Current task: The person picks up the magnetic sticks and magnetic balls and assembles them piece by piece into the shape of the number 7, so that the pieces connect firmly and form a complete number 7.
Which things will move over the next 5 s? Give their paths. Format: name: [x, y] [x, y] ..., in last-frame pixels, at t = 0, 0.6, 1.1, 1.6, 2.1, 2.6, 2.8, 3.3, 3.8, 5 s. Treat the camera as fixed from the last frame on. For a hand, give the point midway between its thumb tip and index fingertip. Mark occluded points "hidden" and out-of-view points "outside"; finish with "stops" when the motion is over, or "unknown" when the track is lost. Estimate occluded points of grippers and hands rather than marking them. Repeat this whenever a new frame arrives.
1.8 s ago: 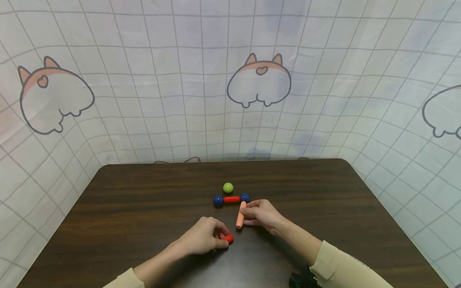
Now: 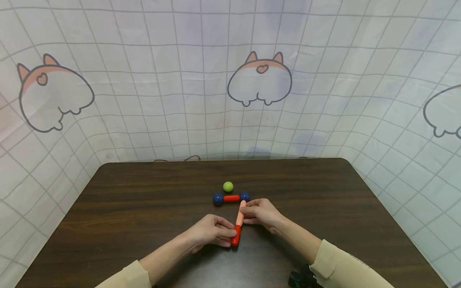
green magnetic ball: [228, 186] [228, 186] [228, 186] [228, 186] [228, 186] [228, 186] [228, 187] [226, 186] [220, 183] [216, 191]
left hand: [236, 227] [227, 209] [224, 194] [223, 185] [226, 183] [229, 182] [230, 183] [228, 182] [223, 180] [218, 188]

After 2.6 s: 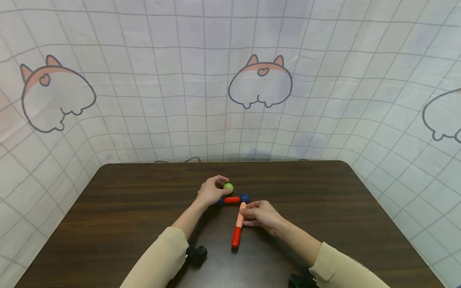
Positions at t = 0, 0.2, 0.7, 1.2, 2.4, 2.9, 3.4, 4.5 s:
green magnetic ball: [228, 188] [228, 189] [227, 187] [221, 185] [216, 193] [217, 198] [217, 209] [218, 235]
left hand: [230, 184] [230, 185] [229, 184] [223, 182] [218, 190] [220, 196] [220, 206] [221, 230]

